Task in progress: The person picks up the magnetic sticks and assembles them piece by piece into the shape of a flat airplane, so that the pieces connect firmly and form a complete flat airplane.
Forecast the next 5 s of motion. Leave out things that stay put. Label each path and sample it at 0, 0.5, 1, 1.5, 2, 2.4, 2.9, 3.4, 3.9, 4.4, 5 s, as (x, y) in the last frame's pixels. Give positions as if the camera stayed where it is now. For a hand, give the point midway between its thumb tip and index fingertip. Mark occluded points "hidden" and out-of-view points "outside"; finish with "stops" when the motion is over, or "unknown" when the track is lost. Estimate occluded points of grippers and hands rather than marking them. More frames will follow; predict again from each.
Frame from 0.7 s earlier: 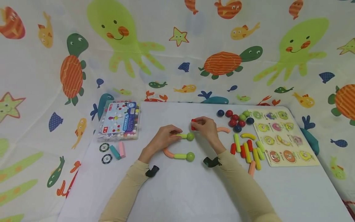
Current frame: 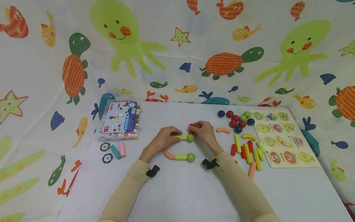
dark blue magnetic ball: (238, 129) (238, 129) (238, 129) (238, 129) (238, 129) (238, 129) (239, 129) (234, 121) (202, 117) (186, 120) (185, 123)
left hand: (178, 138) (176, 138) (175, 138) (175, 139) (178, 139) (179, 138) (182, 132) (184, 132) stops
right hand: (188, 127) (187, 129) (188, 152) (187, 153) (234, 122) (236, 125) (236, 128) (232, 120) (199, 117) (183, 119) (182, 121)

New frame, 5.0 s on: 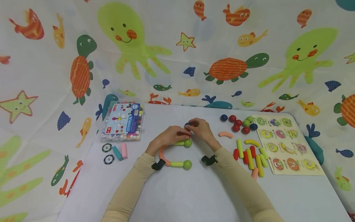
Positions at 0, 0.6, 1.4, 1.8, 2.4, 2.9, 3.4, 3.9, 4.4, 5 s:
curved pink magnetic stick: (226, 134) (226, 134) (226, 134) (226, 134) (225, 133) (224, 133) (214, 125) (202, 123) (197, 125) (197, 125)
left hand: (186, 137) (185, 136) (185, 133) (181, 124) (183, 123) stops
right hand: (185, 124) (190, 142) (193, 154) (220, 131) (221, 131) (220, 133) (209, 126) (199, 124) (195, 126) (193, 125)

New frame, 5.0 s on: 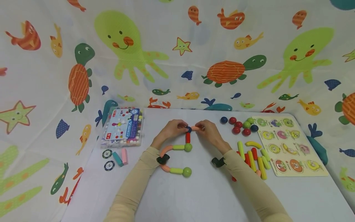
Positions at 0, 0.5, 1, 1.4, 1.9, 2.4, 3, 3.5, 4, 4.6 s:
dark blue magnetic ball: (224, 120) (224, 120) (224, 120) (224, 120) (220, 119) (213, 120) (206, 132) stops
left hand: (185, 128) (185, 126) (186, 126) (187, 125) (191, 126) (193, 128) (193, 127) (193, 127) (192, 126) (183, 128)
right hand: (193, 128) (210, 116) (222, 115) (220, 119) (216, 118) (210, 119) (203, 133) (202, 133) (203, 131) (234, 125)

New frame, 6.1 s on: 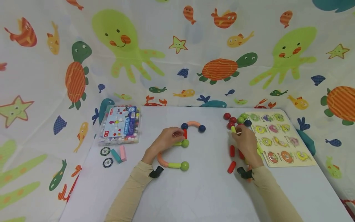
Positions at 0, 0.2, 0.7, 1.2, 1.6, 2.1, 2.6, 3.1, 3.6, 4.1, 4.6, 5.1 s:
long lime green magnetic stick: (235, 134) (230, 127) (209, 135) (205, 139) stops
red magnetic ball: (230, 126) (230, 126) (230, 126) (230, 126) (230, 126) (230, 126) (230, 126) (231, 125) (231, 124) (229, 117) (225, 126) (214, 145)
left hand: (181, 137) (181, 137) (182, 140) (183, 142) (183, 142) (183, 142) (183, 142) (183, 142) (182, 140) (194, 135) (204, 136) (204, 138)
right hand: (231, 131) (227, 125) (206, 130) (202, 135) (201, 134) (201, 133) (212, 125) (229, 121) (228, 124) (228, 117) (223, 126) (210, 145)

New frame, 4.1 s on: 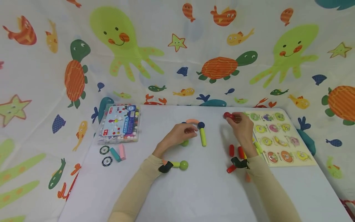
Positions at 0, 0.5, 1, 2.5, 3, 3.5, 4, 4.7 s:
red magnetic ball: (229, 117) (225, 125) (213, 144) (204, 148) stops
short red magnetic stick: (231, 150) (231, 150) (231, 150) (231, 150) (231, 150) (231, 150) (231, 149) (214, 134)
left hand: (194, 134) (203, 135) (204, 137) (183, 138) (183, 142) stops
right hand: (228, 116) (222, 125) (210, 144) (201, 149) (208, 145) (233, 138) (226, 151) (210, 136)

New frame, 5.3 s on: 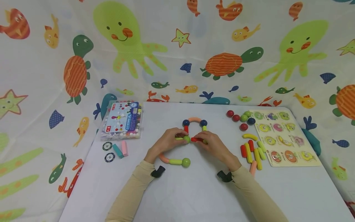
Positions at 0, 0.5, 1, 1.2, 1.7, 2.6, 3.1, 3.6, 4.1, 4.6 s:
U-shaped green and pink magnetic assembly: (174, 151) (174, 151) (174, 151) (174, 151) (174, 151) (174, 151) (174, 151) (173, 149) (171, 139) (171, 139)
short red magnetic stick: (186, 130) (186, 130) (186, 130) (186, 130) (186, 130) (186, 130) (186, 130) (185, 129) (183, 121) (183, 121)
dark blue magnetic ball: (186, 123) (186, 123) (186, 123) (186, 123) (186, 123) (186, 123) (186, 123) (184, 122) (183, 114) (183, 114)
curved pink magnetic stick: (195, 119) (195, 119) (195, 119) (195, 119) (195, 119) (195, 119) (195, 119) (192, 117) (190, 110) (190, 109)
dark blue magnetic ball: (204, 123) (204, 123) (204, 123) (204, 123) (204, 123) (204, 123) (204, 123) (201, 118) (198, 111) (199, 111)
long lime green magnetic stick: (205, 129) (205, 129) (205, 129) (205, 129) (205, 133) (203, 130) (203, 131) (203, 129) (200, 121) (200, 121)
red magnetic ball: (207, 147) (207, 147) (207, 147) (207, 147) (207, 146) (205, 142) (205, 142) (204, 141) (201, 132) (201, 131)
short red magnetic stick: (196, 139) (195, 140) (196, 141) (196, 141) (196, 140) (197, 141) (195, 141) (195, 139) (192, 130) (192, 130)
left hand: (185, 140) (184, 140) (187, 138) (189, 139) (190, 141) (190, 141) (175, 142) (163, 142) (161, 132) (174, 137)
right hand: (192, 142) (191, 142) (206, 137) (207, 144) (204, 148) (203, 144) (202, 144) (201, 142) (198, 134) (200, 133)

